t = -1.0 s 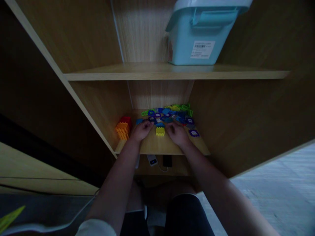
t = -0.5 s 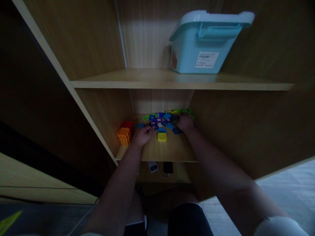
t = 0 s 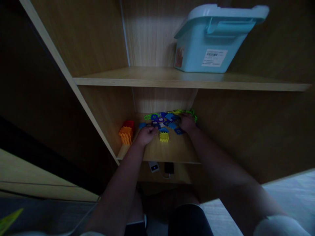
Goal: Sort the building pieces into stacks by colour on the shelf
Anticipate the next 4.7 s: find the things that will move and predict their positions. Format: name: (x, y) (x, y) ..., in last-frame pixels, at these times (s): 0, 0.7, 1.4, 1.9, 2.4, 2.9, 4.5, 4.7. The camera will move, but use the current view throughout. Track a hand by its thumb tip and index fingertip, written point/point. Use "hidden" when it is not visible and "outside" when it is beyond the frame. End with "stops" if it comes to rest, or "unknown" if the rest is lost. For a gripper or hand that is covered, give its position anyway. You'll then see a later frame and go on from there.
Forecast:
yellow toothed building piece: hidden (163, 125) (163, 128) (165, 134) stops
left hand: (158, 128)/(155, 136) (157, 125)/(158, 130) (160, 129)/(157, 133) (164, 143)/(162, 127) (164, 142)/(163, 128) (163, 142)/(163, 129) (159, 127)/(158, 129) (159, 127)/(158, 129)
right hand: (179, 121)/(179, 117) (167, 131)/(162, 129) (166, 134)/(167, 130) (168, 138)/(169, 133) (168, 139)/(169, 133) (168, 139)/(168, 134) (177, 120)/(177, 119) (176, 120)/(176, 119)

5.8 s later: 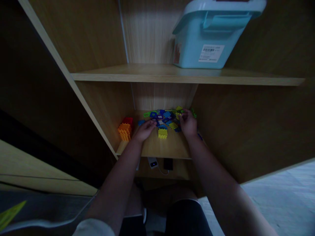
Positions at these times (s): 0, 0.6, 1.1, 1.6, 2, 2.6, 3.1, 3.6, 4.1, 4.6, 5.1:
yellow toothed building piece: (179, 115) (162, 121) (160, 124) (163, 129) (162, 131) (162, 131) (162, 131) (163, 131) (163, 131) (163, 131) hidden
yellow toothed building piece: (173, 125) hidden hidden hidden hidden hidden hidden hidden (172, 126) (166, 124) (161, 126)
left hand: (157, 123)/(156, 126) (157, 123)/(158, 124) (158, 124)/(157, 127) (163, 139)/(162, 124) (162, 138)/(162, 124) (162, 138)/(162, 125) (163, 138)/(162, 126) (157, 126)/(158, 125) (157, 126)/(158, 126) (158, 125)/(159, 126) (159, 126)/(158, 128)
right hand: (180, 115)/(181, 111) (166, 126)/(162, 125) (163, 129)/(164, 128) (166, 133)/(167, 132) (165, 135)/(167, 133) (165, 135)/(167, 132) (165, 134)/(167, 131) (173, 128)/(172, 128) (172, 130)/(172, 131) (167, 130)/(170, 127) (162, 133)/(167, 129)

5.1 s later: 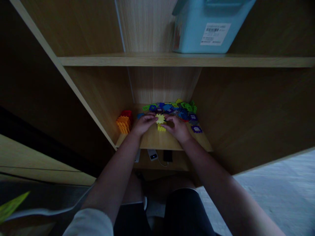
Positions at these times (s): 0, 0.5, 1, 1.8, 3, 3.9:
left hand: (158, 118)/(157, 121) (161, 130)/(160, 115) (161, 131)/(161, 117) (162, 130)/(161, 118) (160, 129)/(161, 117) (155, 118)/(156, 116)
right hand: (161, 126)/(166, 121) (166, 125)/(171, 119) (165, 127)/(169, 122) (164, 127)/(168, 122) (165, 127)/(167, 122) (172, 114)/(172, 115)

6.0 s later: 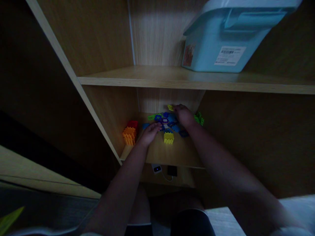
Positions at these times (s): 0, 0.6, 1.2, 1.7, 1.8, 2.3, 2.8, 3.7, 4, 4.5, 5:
yellow toothed building piece: (170, 108) (157, 133) (168, 131) (174, 135) (174, 136) (172, 137) (171, 137) (172, 138) (174, 142) (174, 142) hidden
yellow toothed building piece: hidden (153, 125) (155, 127) (155, 130) (157, 131) (159, 133) (159, 133) (159, 133) (154, 129) (159, 134) (162, 140)
left hand: (161, 124)/(162, 126) (159, 125)/(159, 122) (163, 128)/(163, 126) (166, 133)/(164, 128) (167, 138)/(165, 130) (167, 143)/(166, 132) (167, 143)/(166, 133) (168, 142)/(166, 132) (151, 119)/(161, 124) (161, 128)/(166, 124) (165, 139)/(170, 132)
right hand: (176, 111)/(173, 110) (158, 133)/(154, 132) (168, 135)/(170, 132) (173, 138)/(177, 134) (173, 138)/(176, 134) (172, 139)/(174, 135) (172, 140)/(174, 135) (172, 140)/(173, 135) (176, 135)/(176, 133) (164, 147)/(165, 136) (163, 147)/(163, 140)

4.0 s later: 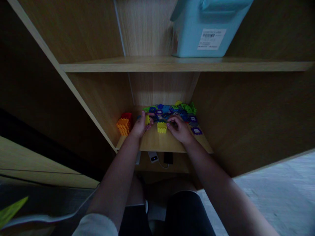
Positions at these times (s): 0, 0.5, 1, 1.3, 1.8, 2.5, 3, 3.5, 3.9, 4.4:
yellow toothed building piece: (147, 120) (151, 123) (154, 129) (163, 119) (162, 120) (161, 122) (162, 124) stops
left hand: (143, 110)/(154, 115) (153, 117)/(158, 114) (157, 128)/(162, 122) (151, 116)/(159, 119) (157, 121)/(157, 116) (158, 122)/(157, 118) (161, 133)/(161, 120) (161, 132)/(160, 120) (161, 132)/(160, 120) (160, 124)/(160, 119)
right hand: (167, 124)/(168, 122) (156, 136)/(157, 125) (155, 135)/(155, 129) (164, 126)/(169, 119) (164, 125)/(170, 118) (162, 128)/(168, 119) (165, 127)/(169, 121) (164, 128)/(168, 123) (164, 128)/(167, 123) (167, 124)/(169, 121)

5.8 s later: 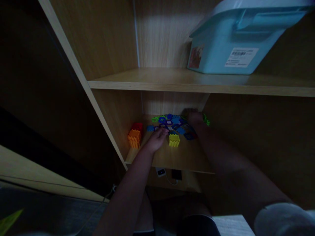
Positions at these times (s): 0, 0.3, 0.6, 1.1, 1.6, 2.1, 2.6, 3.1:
yellow toothed building piece: hidden hidden (181, 108) (171, 132) (177, 134) (176, 137) stops
left hand: (167, 130)/(169, 132) (167, 130)/(168, 132) (164, 126)/(166, 130) (168, 130)/(166, 132) (169, 132)/(166, 125) (175, 146)/(173, 131) stops
right hand: (186, 112)/(186, 114) (187, 110)/(187, 113) (185, 113)/(183, 111) (174, 139)/(172, 135) (178, 139)/(181, 134) stops

